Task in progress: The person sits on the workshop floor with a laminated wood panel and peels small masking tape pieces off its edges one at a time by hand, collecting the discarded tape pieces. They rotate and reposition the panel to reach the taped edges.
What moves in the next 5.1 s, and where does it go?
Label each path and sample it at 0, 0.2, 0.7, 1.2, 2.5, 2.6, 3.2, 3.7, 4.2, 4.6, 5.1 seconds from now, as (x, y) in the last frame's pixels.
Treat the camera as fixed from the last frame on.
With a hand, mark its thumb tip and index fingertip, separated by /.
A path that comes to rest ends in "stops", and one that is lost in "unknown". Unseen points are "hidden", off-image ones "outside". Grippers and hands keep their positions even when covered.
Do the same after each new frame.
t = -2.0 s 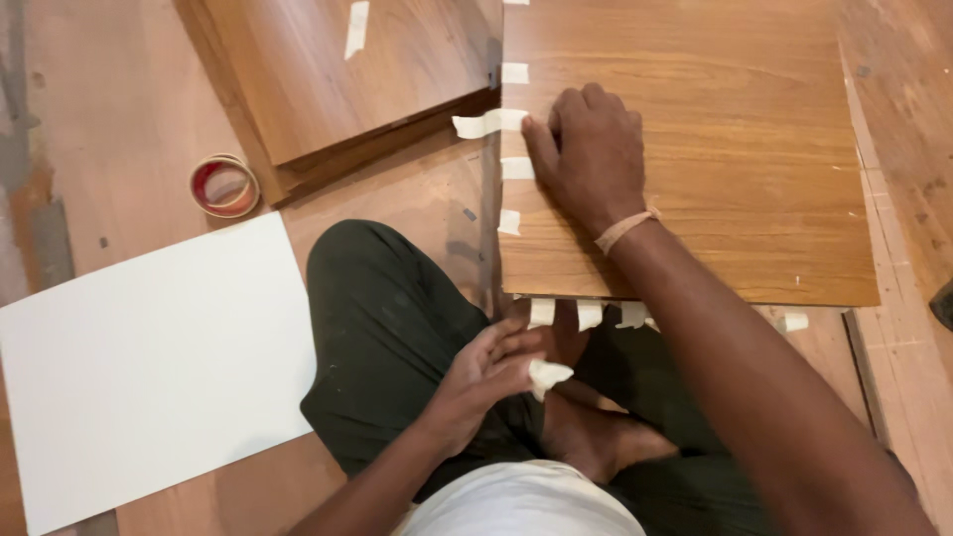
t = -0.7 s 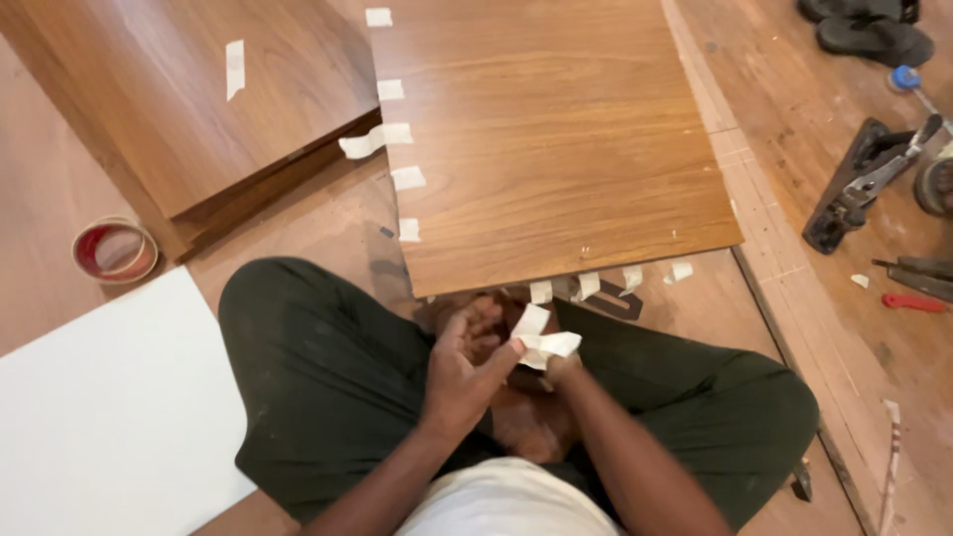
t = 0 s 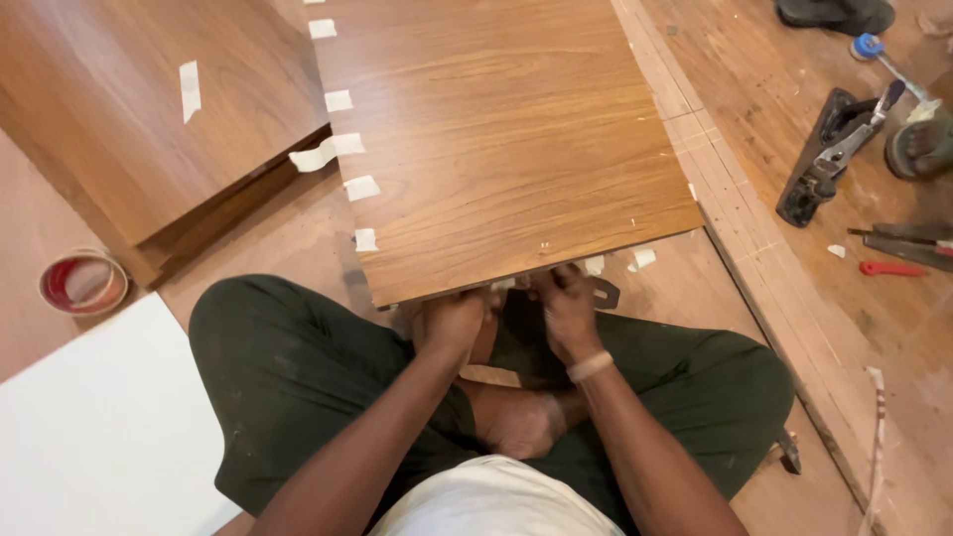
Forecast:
laminated wood panel with taped edges: (499, 112) (499, 112) (499, 112) (499, 112) (495, 92) (495, 93) (494, 101) (496, 98) (491, 81) (472, 82) (471, 76)
crumpled wad of masking tape: hidden hidden hidden hidden (542, 271) (539, 270) (538, 267) (544, 262) (546, 265) (546, 253) (555, 244)
small clump of masking tape pieces: hidden hidden (613, 254) (681, 294) (684, 220) (684, 215) (669, 228) (657, 239) (667, 162) hidden hidden
left hand: (474, 280)/(479, 285) (462, 285)/(463, 289) (451, 255)/(448, 258) (451, 269)/(446, 263) (517, 263)/(518, 228) (514, 262)/(514, 229) (512, 264)/(512, 233) (516, 256)/(514, 226) (516, 255)/(513, 233) (517, 248)/(516, 225) (528, 241)/(530, 219)
right hand: (527, 273)/(527, 283) (526, 264)/(520, 269) (592, 260)/(585, 258) (659, 291)/(627, 274) (617, 239)/(593, 253) (676, 225)/(619, 217) (595, 196)/(582, 194) (630, 212)/(608, 203) (640, 139)/(607, 133) (616, 144)/(586, 142) (594, 138)/(565, 140)

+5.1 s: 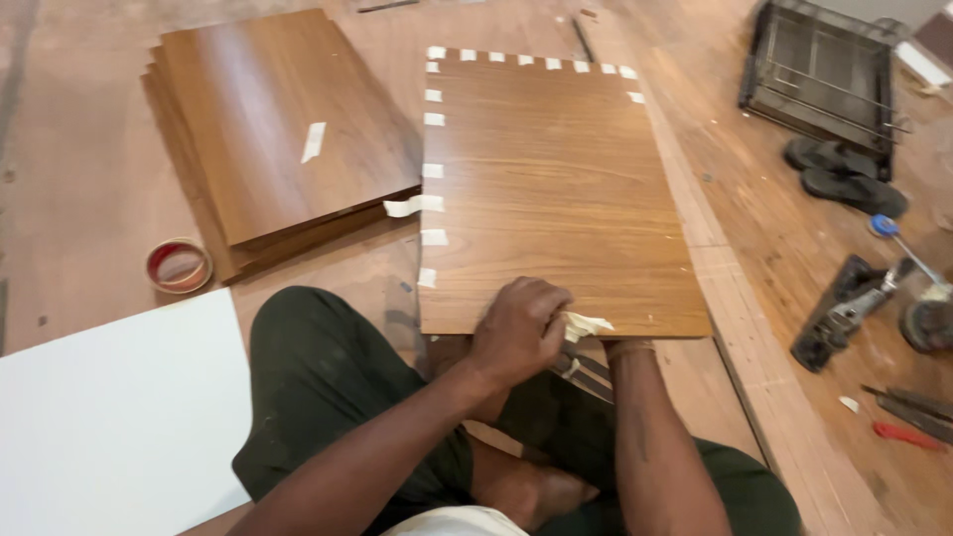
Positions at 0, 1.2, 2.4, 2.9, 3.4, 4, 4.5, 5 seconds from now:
laminated wood panel with taped edges: (543, 182) (548, 182) (545, 180) (545, 180) (559, 196) (554, 182) (543, 171) (543, 171)
crumpled wad of masking tape: (584, 326) (583, 322) (590, 378) (573, 394) (569, 418) (735, 267) (751, 325) (703, 330)
left hand: (562, 318)/(567, 300) (559, 312)/(563, 295) (557, 374)/(557, 324) (492, 173)/(489, 123) (500, 63)/(474, 53) (395, 170)/(363, 180) (440, 232)/(430, 205) (534, 292)/(572, 239)
right hand: (631, 251)/(605, 247) (584, 265)/(566, 271) (589, 375)/(578, 343) (576, 389)/(562, 379) (553, 388)/(553, 378) (716, 247)/(713, 281) (771, 299)/(757, 293) (668, 323)/(693, 310)

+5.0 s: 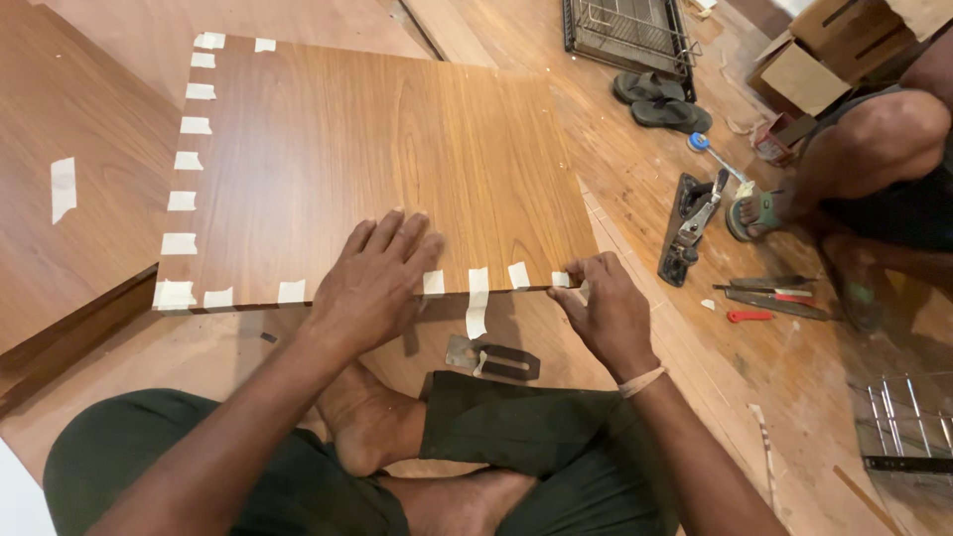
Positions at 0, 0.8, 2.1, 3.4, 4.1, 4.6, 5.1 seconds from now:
crumpled wad of masking tape: (584, 290) hidden hidden (549, 279) hidden hidden (521, 312)
left hand: (411, 302)/(436, 234) (410, 290)/(434, 232) (410, 289)/(434, 234) (423, 284)/(436, 233) (418, 287)/(434, 232) (414, 289)/(433, 229) (426, 307)/(440, 245)
right hand: (552, 292)/(570, 273) (569, 276)/(573, 275) (577, 281)/(580, 272) (516, 295)/(542, 277) (530, 269)/(538, 272) (533, 324)/(536, 320) (483, 321)/(500, 285)

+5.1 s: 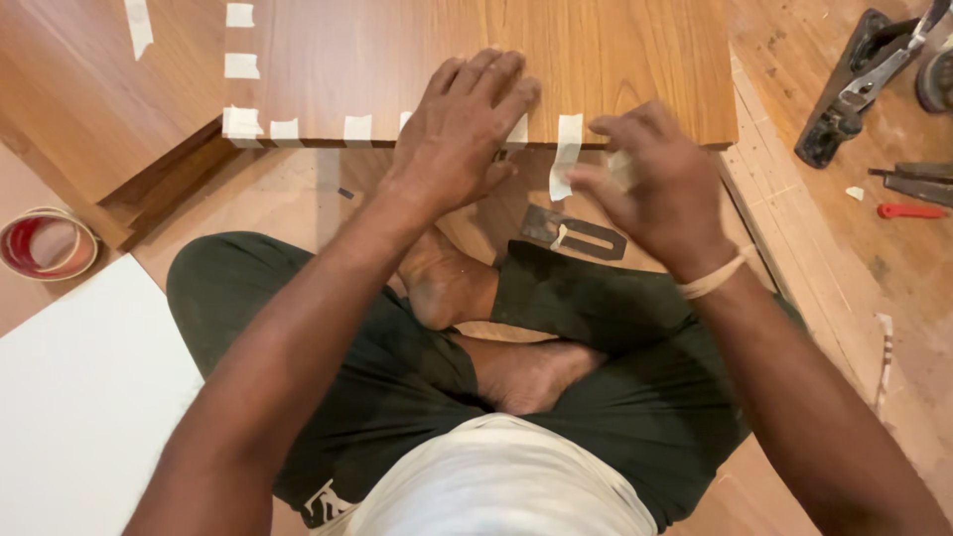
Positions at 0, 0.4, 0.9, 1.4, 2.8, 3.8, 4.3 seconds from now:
crumpled wad of masking tape: (621, 170) (642, 145) (626, 161) (559, 264) (492, 269) (486, 205) (498, 182)
left hand: (505, 165)/(527, 87) (496, 149)/(527, 91) (511, 154)/(523, 108) (512, 133)/(500, 122) (431, 160)/(428, 102) (402, 114)/(403, 111) (424, 230)/(428, 200)
right hand: (572, 178)/(598, 134) (597, 135)/(617, 141) (635, 126)/(612, 139) (548, 200)/(551, 238) (455, 256)/(459, 272) (439, 196)/(445, 199) (462, 162)/(465, 169)

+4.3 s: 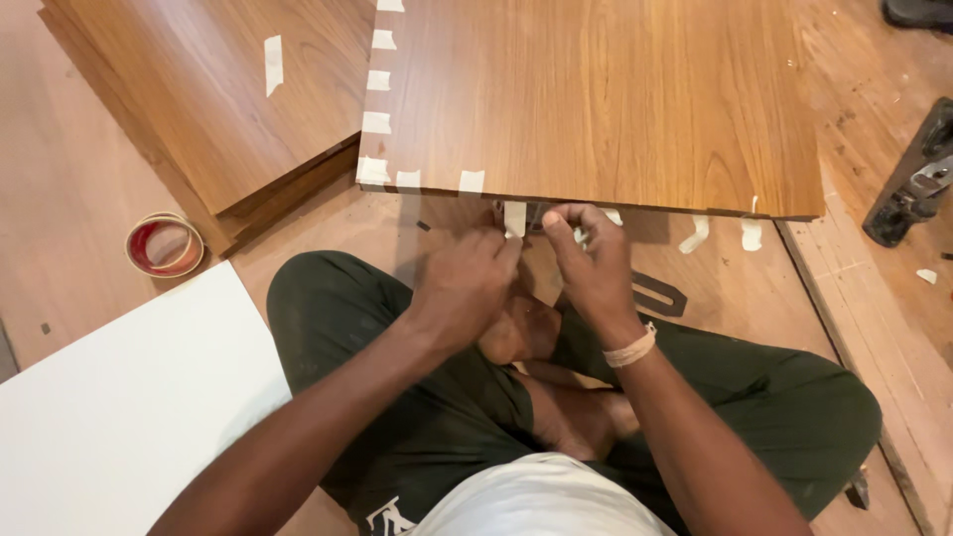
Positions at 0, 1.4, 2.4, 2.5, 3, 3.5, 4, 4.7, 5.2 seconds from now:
crumpled wad of masking tape: (581, 237) (523, 291) (539, 245) (555, 245) (567, 321) (545, 292) (517, 254) (523, 269) (528, 282)
left hand: (507, 274)/(515, 247) (469, 177)/(470, 175) (480, 289)/(467, 287) (464, 285)/(451, 290) (464, 238)/(479, 245) (469, 244)/(489, 254) (470, 244)/(492, 253) (466, 247)/(488, 258) (473, 256)/(459, 217)
right hand: (551, 216)/(549, 222) (496, 280)/(494, 282) (548, 194)/(537, 223) (564, 197)/(553, 222) (545, 298)/(547, 294) (507, 239)/(508, 236) (517, 242)/(520, 226) (543, 311)/(507, 280) (562, 227)/(559, 233)

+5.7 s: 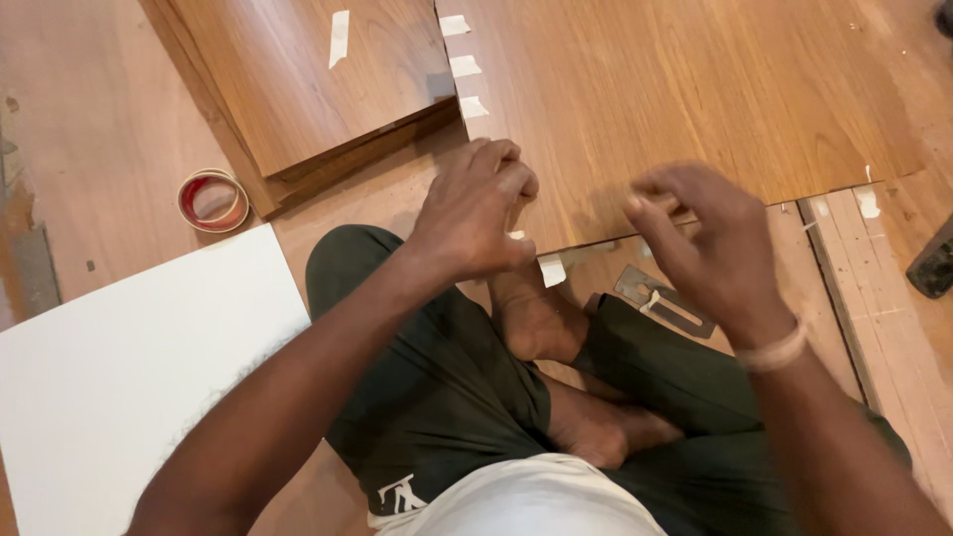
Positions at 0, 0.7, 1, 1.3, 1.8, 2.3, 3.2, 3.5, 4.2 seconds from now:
left hand: (519, 248)/(523, 196) (515, 234)/(526, 192) (520, 254)/(500, 238) (514, 243)/(499, 242) (452, 267)/(453, 280) (428, 227)/(443, 214) (505, 212)/(512, 217) (509, 211)/(510, 208) (471, 216)/(435, 170)
right hand: (637, 205)/(642, 190) (589, 105)/(628, 64) (590, 103)/(628, 62) (591, 102)/(627, 62) (593, 101)/(625, 64) (530, 236)/(531, 226) (522, 242)/(536, 239) (531, 265)/(541, 262) (594, 222)/(602, 217)

